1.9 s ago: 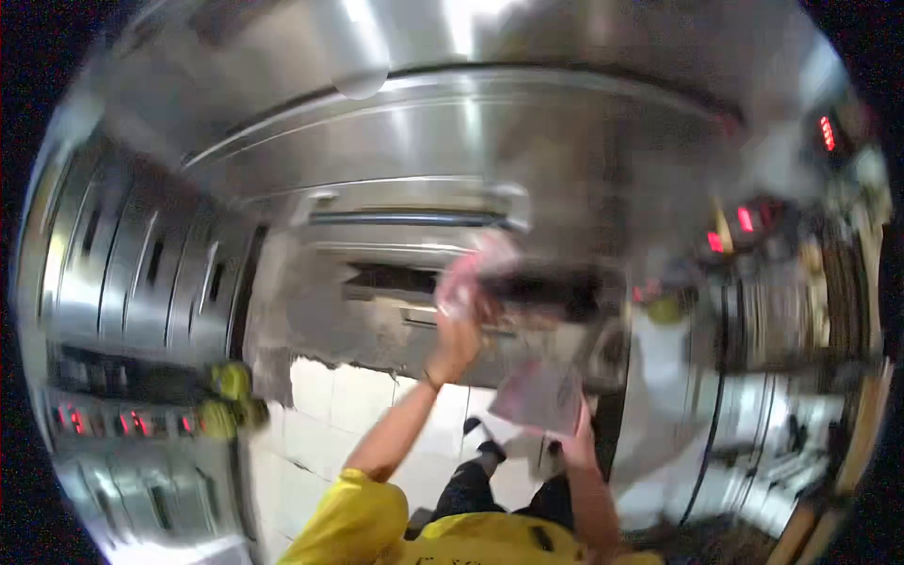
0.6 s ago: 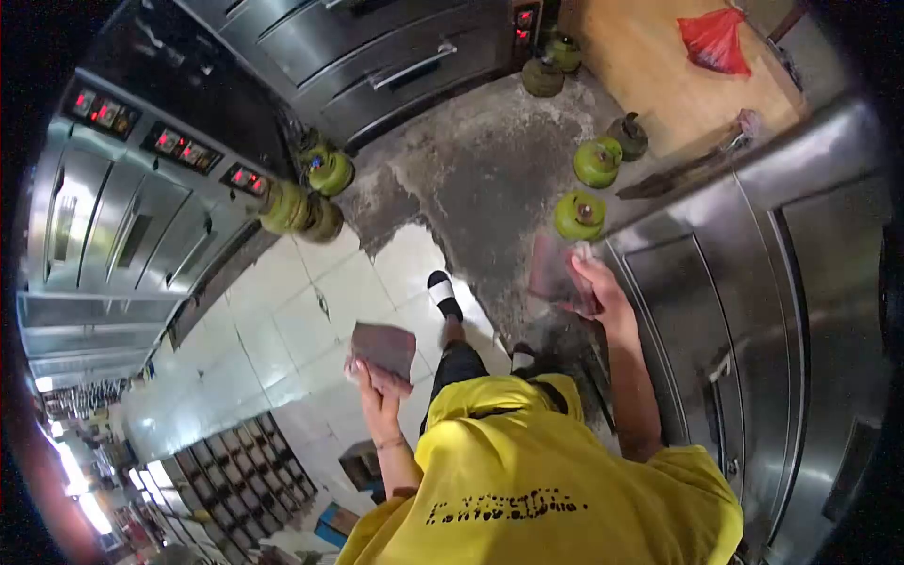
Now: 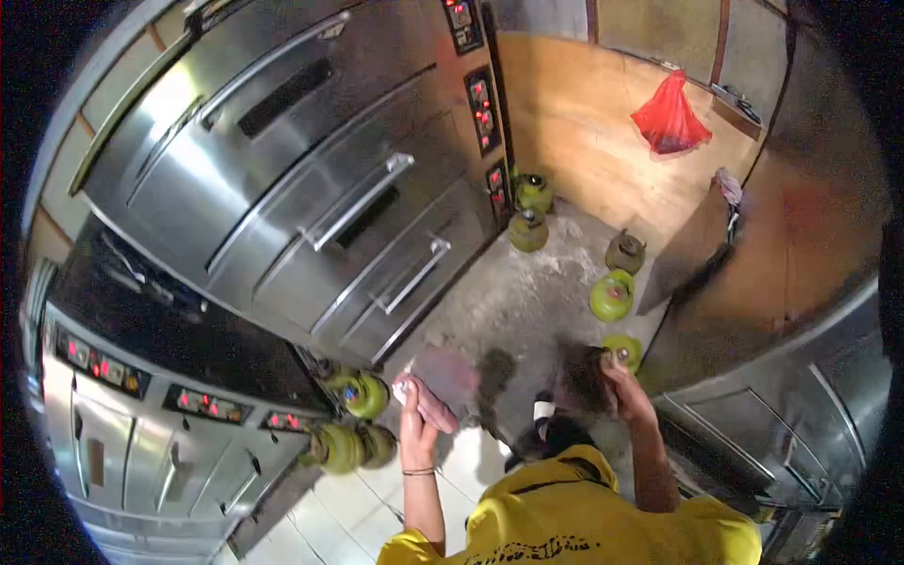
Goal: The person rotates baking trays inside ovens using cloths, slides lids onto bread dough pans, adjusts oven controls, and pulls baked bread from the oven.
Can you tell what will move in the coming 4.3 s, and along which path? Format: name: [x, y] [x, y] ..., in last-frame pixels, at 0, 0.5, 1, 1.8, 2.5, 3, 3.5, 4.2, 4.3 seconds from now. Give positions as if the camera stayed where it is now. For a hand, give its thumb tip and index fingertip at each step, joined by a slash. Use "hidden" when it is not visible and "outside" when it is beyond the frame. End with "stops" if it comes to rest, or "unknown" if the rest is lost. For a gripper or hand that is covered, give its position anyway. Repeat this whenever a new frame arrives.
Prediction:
pink striped cloth: [438, 387] [409, 267] [397, 146] [410, 142] hidden hidden [408, 147] stops
pink striped cloth: [586, 376] [542, 196] [492, 72] outside hidden hidden hidden outside outside
left hand: [411, 386]/[420, 386] [386, 272]/[395, 272] [412, 145]/[399, 144] [424, 144]/[407, 136] unknown
right hand: [607, 364]/[596, 368] [547, 178]/[544, 182] [500, 61]/[499, 55] outside unknown

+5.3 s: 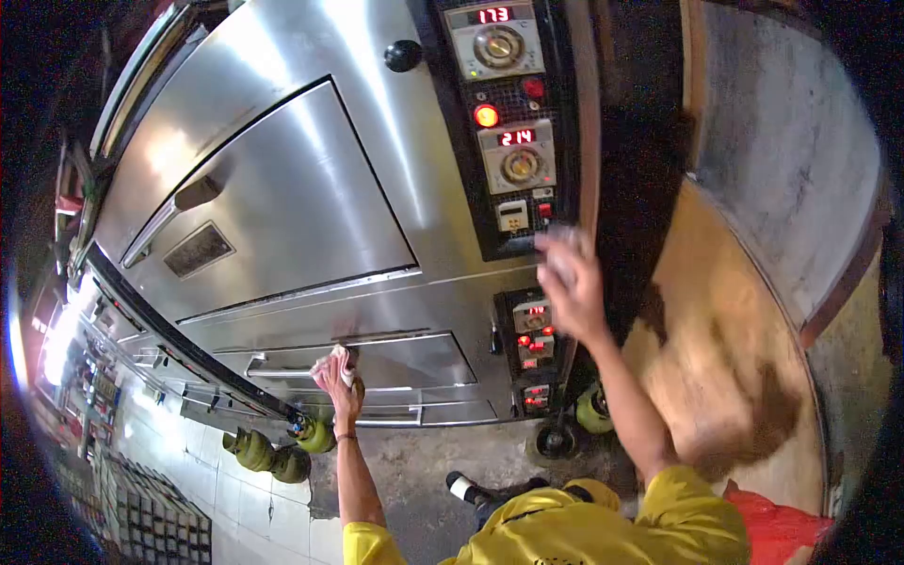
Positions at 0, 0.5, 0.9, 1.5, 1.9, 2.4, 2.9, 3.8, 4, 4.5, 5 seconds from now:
pink striped cloth: [333, 367] [369, 493] [279, 542] [226, 559] [176, 548] [156, 537] [120, 492] [131, 496] [126, 492] [128, 493] [97, 489]
pink striped cloth: [565, 254] [457, 441] [318, 473] [233, 513] [179, 510] [142, 497] [122, 449] [110, 440] [111, 439] [107, 435] [83, 356]
left hand: [355, 376]/[340, 359] [351, 502]/[355, 488] [272, 549]/[268, 534] outside/[217, 557] [171, 559]/[174, 551] [152, 544]/[155, 540] [117, 497]/[119, 492] [129, 502]/[129, 498] [124, 499]/[123, 496] [126, 499]/[127, 498] [101, 485]/[104, 486]
right hand: [543, 275]/[539, 250] [463, 411]/[451, 413] [321, 443]/[306, 452] [223, 492]/[223, 502] [173, 492]/[175, 504] [135, 482]/[137, 489] [118, 443]/[120, 440] [106, 430]/[109, 434] [107, 429]/[109, 434] [104, 426]/[105, 431] [79, 354]/[80, 349]

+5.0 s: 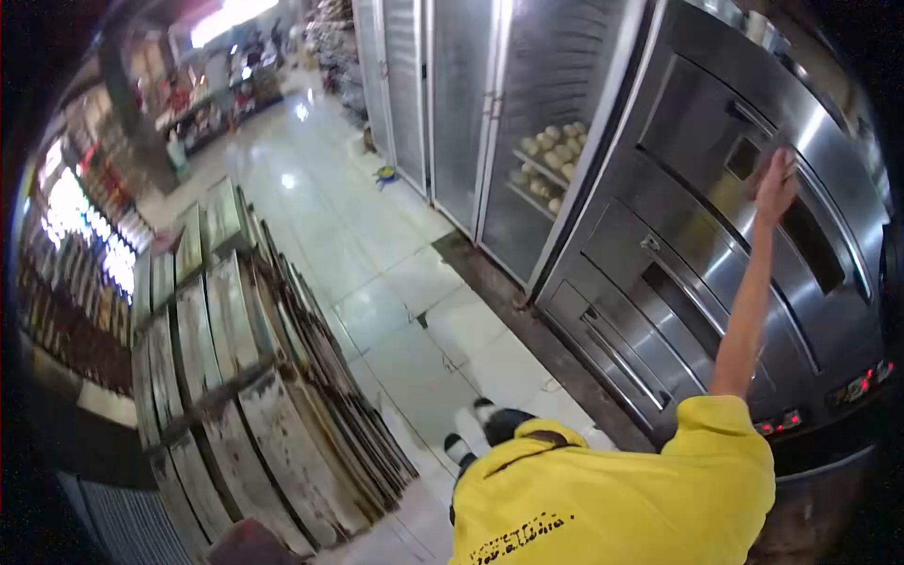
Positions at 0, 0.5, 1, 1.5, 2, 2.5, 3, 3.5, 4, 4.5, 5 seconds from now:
pink striped cloth: [251, 545] [723, 134] [787, 187] [747, 233] [750, 224] [790, 183] [803, 208] [843, 287] [824, 330] [823, 321] [826, 248]
pink striped cloth: [767, 172] [832, 208] [826, 232] [789, 289] [781, 298] [732, 399] [697, 484] [723, 470] [690, 499] [723, 481] [746, 486]
steel oven door with window and bar handle: [774, 212] [784, 215] [786, 225] [752, 251] [751, 243] [800, 245] [806, 265] [828, 303] [827, 310] [825, 305] [814, 284]
left hand: [295, 538]/[294, 524] [726, 139]/[713, 117] [783, 189]/[793, 182] [753, 232]/[750, 234] [758, 224]/[754, 227] [792, 181]/[793, 171] [805, 211]/[810, 202] [841, 285]/[847, 282] [829, 323]/[834, 313] [828, 311]/[835, 302] [826, 249]/[830, 235]
right hand: [779, 154]/[778, 149] [825, 194]/[827, 190] [816, 221]/[824, 223] [777, 280]/[782, 283] [766, 295]/[775, 291] [739, 408]/[733, 408] [703, 498]/[702, 494] [727, 478]/[723, 478] [698, 499]/[692, 499] [729, 481]/[725, 479] [753, 486]/[746, 486]

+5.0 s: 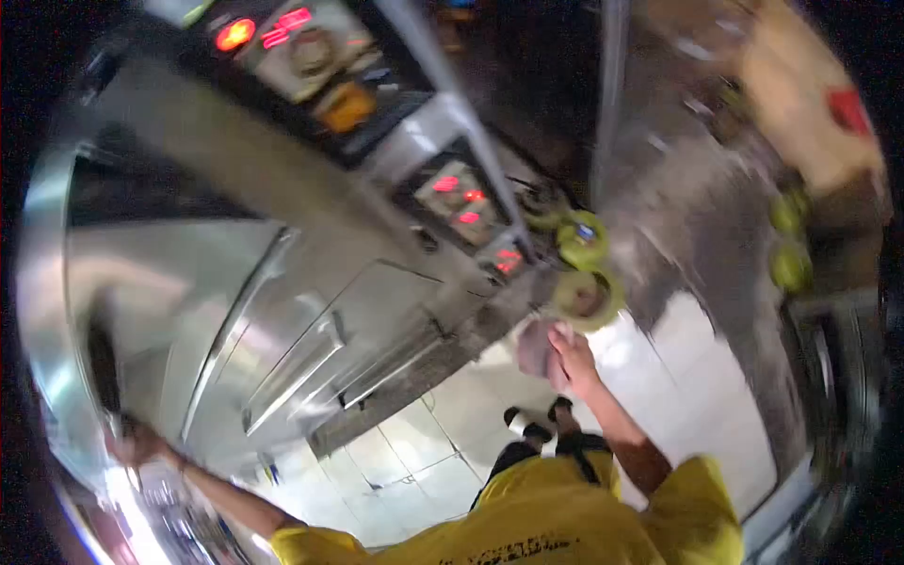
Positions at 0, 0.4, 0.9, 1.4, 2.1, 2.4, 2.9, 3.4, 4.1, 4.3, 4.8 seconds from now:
pink striped cloth: [121, 438] [255, 462] [606, 395] [833, 334] [847, 361] [833, 370] [829, 359] [798, 373] stops
pink striped cloth: [544, 350] [635, 411] [730, 463] [827, 447] [841, 432] [829, 417] [837, 385] [813, 399] [827, 373] [827, 374] [809, 410]
steel oven door with window and bar handle: [162, 332] [150, 317] [150, 317] hidden hidden hidden hidden hidden hidden hidden hidden
tray of baked bread loaves: hidden hidden hidden hidden hidden hidden hidden hidden hidden [838, 381] [815, 384]
left hand: [119, 401]/[107, 420] [260, 351]/[229, 348] [590, 405]/[600, 372] [835, 320]/[840, 312] [855, 346]/[849, 352] [838, 364]/[833, 364] [831, 370]/[831, 362] [798, 384]/[801, 375] [796, 383]/[800, 374] [796, 381]/[796, 378] [801, 369]/[801, 369]
right hand: [552, 335]/[550, 334] [653, 401]/[641, 396] [752, 474]/[746, 456] [833, 460]/[837, 439] [845, 444]/[844, 432] [834, 419]/[830, 418] [833, 384]/[835, 380] [817, 399]/[814, 398] [826, 371]/[828, 373] [825, 374]/[826, 372] [804, 411]/[810, 404]

